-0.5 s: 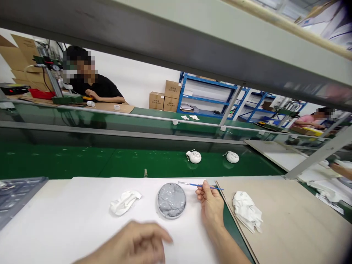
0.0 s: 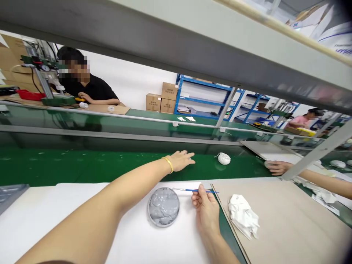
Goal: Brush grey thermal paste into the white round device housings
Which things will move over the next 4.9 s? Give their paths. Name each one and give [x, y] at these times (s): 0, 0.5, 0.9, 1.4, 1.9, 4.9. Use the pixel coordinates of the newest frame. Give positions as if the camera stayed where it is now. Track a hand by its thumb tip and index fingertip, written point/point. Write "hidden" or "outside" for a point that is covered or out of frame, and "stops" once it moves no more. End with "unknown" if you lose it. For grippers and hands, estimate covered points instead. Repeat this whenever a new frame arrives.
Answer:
thin blue brush: [196, 191] [195, 191] [194, 192] [177, 222] [173, 236] [197, 195]
white round device housing: [175, 155] [163, 151] [118, 239] [126, 259] [125, 260] hidden
left hand: [187, 167]/[194, 164] [167, 157]/[166, 145] [125, 253]/[123, 214] outside/[137, 236] outside/[137, 236] unknown
right hand: [200, 186]/[199, 191] [198, 186]/[197, 191] [197, 187]/[197, 192] [182, 214]/[181, 221] [174, 231]/[174, 234] [204, 184]/[198, 193]

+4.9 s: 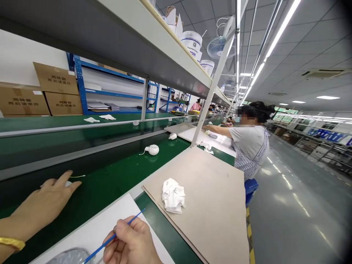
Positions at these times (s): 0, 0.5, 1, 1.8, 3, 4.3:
thin blue brush: [112, 238] [101, 245] [106, 251] [109, 246] outside hidden
right hand: [118, 216]/[115, 231] [121, 217]/[119, 229] [109, 242]/[112, 242] [107, 238]/[111, 239] outside unknown

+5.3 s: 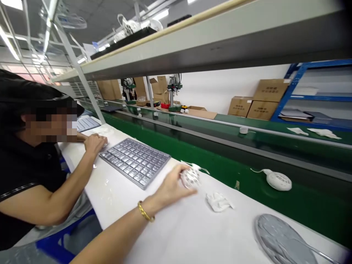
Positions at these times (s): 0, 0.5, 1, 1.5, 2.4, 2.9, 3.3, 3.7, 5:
white round device housing: [190, 177] [177, 163] [167, 151] hidden hidden hidden hidden hidden hidden
white round device housing: [278, 180] [278, 180] [278, 180] [261, 161] [244, 178] [258, 253] [251, 246] [249, 243] [241, 238]

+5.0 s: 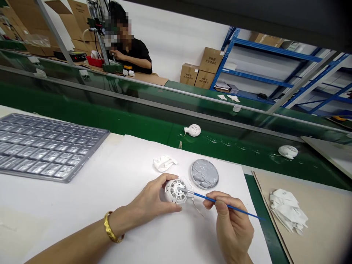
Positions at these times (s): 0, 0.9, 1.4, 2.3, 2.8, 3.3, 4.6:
thin blue brush: [219, 203] hidden hidden [239, 174] [237, 173] [235, 172] [230, 177]
white round device housing: [176, 191] [146, 170] [58, 132] [80, 129] [80, 129] [80, 129] hidden
white round device housing: [194, 130] [194, 130] [194, 130] [171, 117] [160, 115] [180, 173] [179, 195]
left hand: [181, 209]/[179, 182] [149, 185]/[144, 158] [73, 135]/[56, 131] [165, 128]/[173, 120] [158, 119]/[156, 110] [175, 180]/[170, 159] [180, 210]/[179, 185]

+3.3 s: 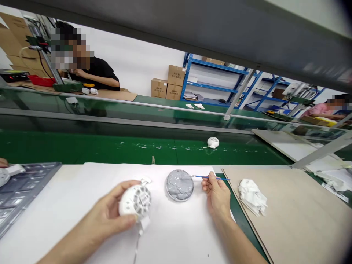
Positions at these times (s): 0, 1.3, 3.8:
thin blue brush: [206, 177] [200, 185] [205, 183]
white round device housing: [135, 203] [149, 224] hidden
left hand: [140, 209]/[138, 183] [155, 241]/[153, 209] unknown
right hand: [210, 172]/[209, 177] [205, 178]/[205, 185] [208, 173]/[205, 182]

